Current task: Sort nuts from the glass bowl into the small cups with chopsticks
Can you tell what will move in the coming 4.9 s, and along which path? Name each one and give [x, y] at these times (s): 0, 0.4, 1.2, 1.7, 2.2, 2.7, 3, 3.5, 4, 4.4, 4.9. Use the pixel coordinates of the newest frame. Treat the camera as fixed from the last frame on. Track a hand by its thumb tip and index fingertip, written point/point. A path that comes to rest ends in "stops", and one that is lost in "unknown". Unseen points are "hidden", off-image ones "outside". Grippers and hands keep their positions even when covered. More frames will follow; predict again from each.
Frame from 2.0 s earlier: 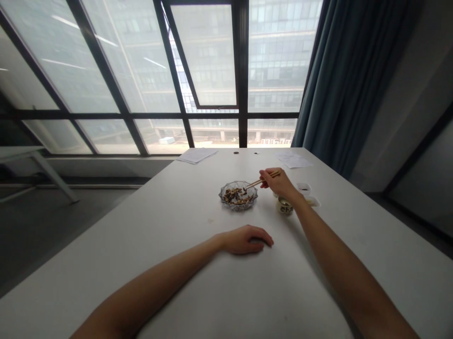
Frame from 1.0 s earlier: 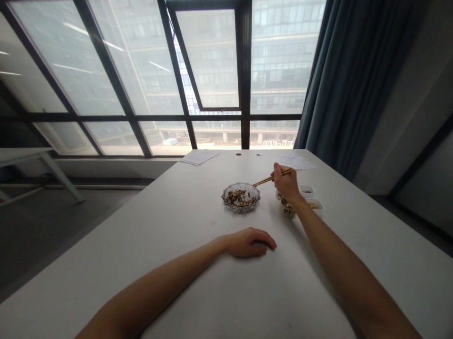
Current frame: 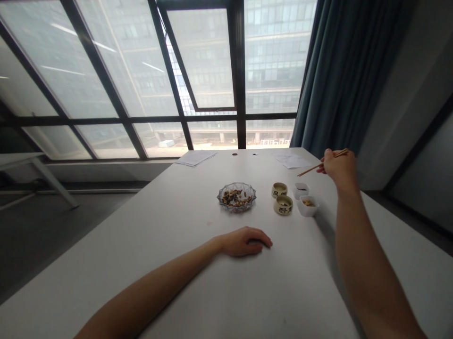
wooden chopsticks: [301, 164] [278, 169] [255, 188] [256, 188] [259, 183] [258, 186] [257, 187] [257, 187] [270, 173] [299, 167] [277, 168]
small pale nut: hidden hidden hidden hidden hidden hidden hidden hidden [251, 181] [280, 177] hidden

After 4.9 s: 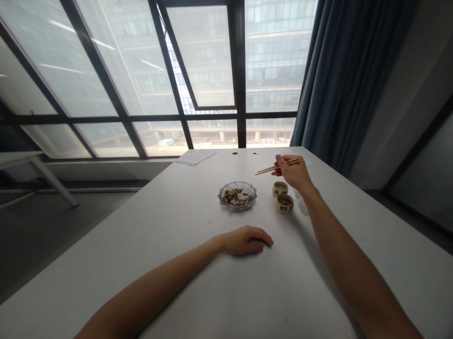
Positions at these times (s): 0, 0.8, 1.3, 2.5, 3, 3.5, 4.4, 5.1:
wooden chopsticks: [278, 167] [257, 187] [258, 186] [293, 161] [308, 163] [321, 165] [250, 188] [252, 184]
right hand: [274, 155]/[274, 165] [254, 176]/[256, 187] [255, 173]/[257, 185] [291, 146]/[289, 161] unknown

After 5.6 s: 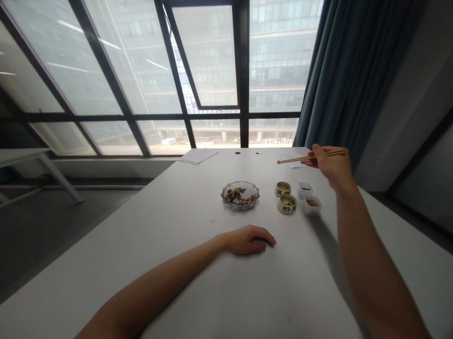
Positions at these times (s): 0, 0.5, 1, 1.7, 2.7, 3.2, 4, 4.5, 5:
wooden chopsticks: [311, 157] [313, 166] [311, 162] [259, 183] [268, 174] [333, 173] [291, 165] [258, 186] [259, 189]
small brown nut: hidden hidden hidden hidden [250, 177] [312, 191] hidden hidden hidden
right hand: [310, 143]/[312, 152] [310, 153]/[314, 156] [308, 147]/[311, 154] [256, 177]/[258, 185] [264, 167]/[266, 177] [325, 159]/[328, 167] [286, 151]/[286, 163] [256, 180]/[261, 189] [256, 180]/[259, 191]

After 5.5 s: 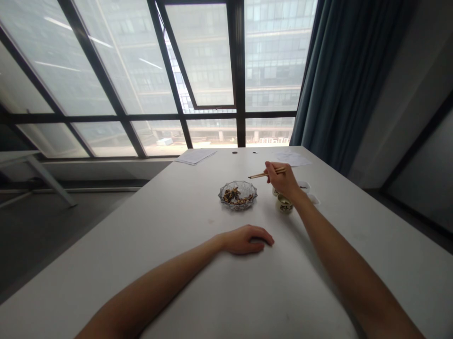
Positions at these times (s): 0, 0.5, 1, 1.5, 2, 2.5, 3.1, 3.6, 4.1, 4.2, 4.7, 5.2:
wooden chopsticks: [268, 174] [326, 163] [319, 161] [267, 174] [252, 189] [261, 180] [338, 157] [333, 163] [327, 158] [320, 155] [255, 182] [248, 192]
small dark nut: [250, 178] [304, 178] hidden hidden hidden hidden hidden hidden hidden hidden hidden hidden
small reddish-brown nut: hidden hidden hidden hidden hidden [244, 183] [307, 168] [307, 175] hidden hidden hidden hidden
right hand: [265, 162]/[265, 175] [326, 145]/[322, 159] [316, 146]/[315, 157] [265, 163]/[264, 174] [249, 182]/[251, 191] [259, 169]/[258, 179] [339, 144]/[332, 155] [335, 149]/[331, 158] [326, 143]/[323, 154] [321, 137]/[316, 151] [252, 178]/[254, 186] [244, 192]/[246, 198]

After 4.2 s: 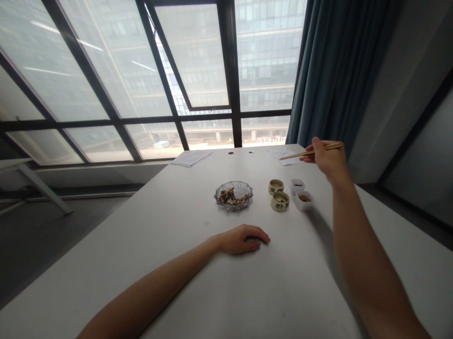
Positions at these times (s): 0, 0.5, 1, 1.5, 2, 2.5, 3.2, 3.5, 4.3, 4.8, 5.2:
wooden chopsticks: [311, 153] [249, 182] [243, 192] [246, 189] [250, 189] [298, 158] [324, 167] [303, 157] [246, 189] [246, 191] [254, 178]
small pale nut: hidden hidden hidden hidden hidden [273, 166] [304, 186] hidden hidden hidden hidden
right hand: [312, 135]/[308, 149] [246, 178]/[248, 186] [239, 192]/[241, 198] [243, 182]/[248, 193] [246, 179]/[248, 191] [293, 143]/[293, 155] [315, 153]/[318, 162] [295, 143]/[296, 154] [242, 185]/[246, 193] [243, 185]/[246, 195] [251, 171]/[253, 181]

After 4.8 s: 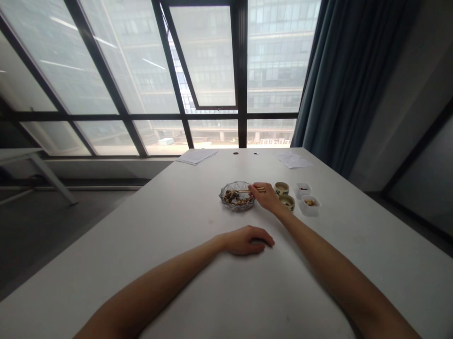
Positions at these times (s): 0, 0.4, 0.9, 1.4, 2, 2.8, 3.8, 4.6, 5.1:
wooden chopsticks: [251, 191] [261, 179] [298, 161] [310, 160] [322, 160] [256, 187] [257, 189] [260, 188] [294, 162]
small dark nut: hidden [244, 181] [271, 166] hidden hidden hidden hidden hidden hidden
right hand: [249, 186]/[252, 195] [259, 171]/[260, 182] [295, 147]/[295, 157] unknown

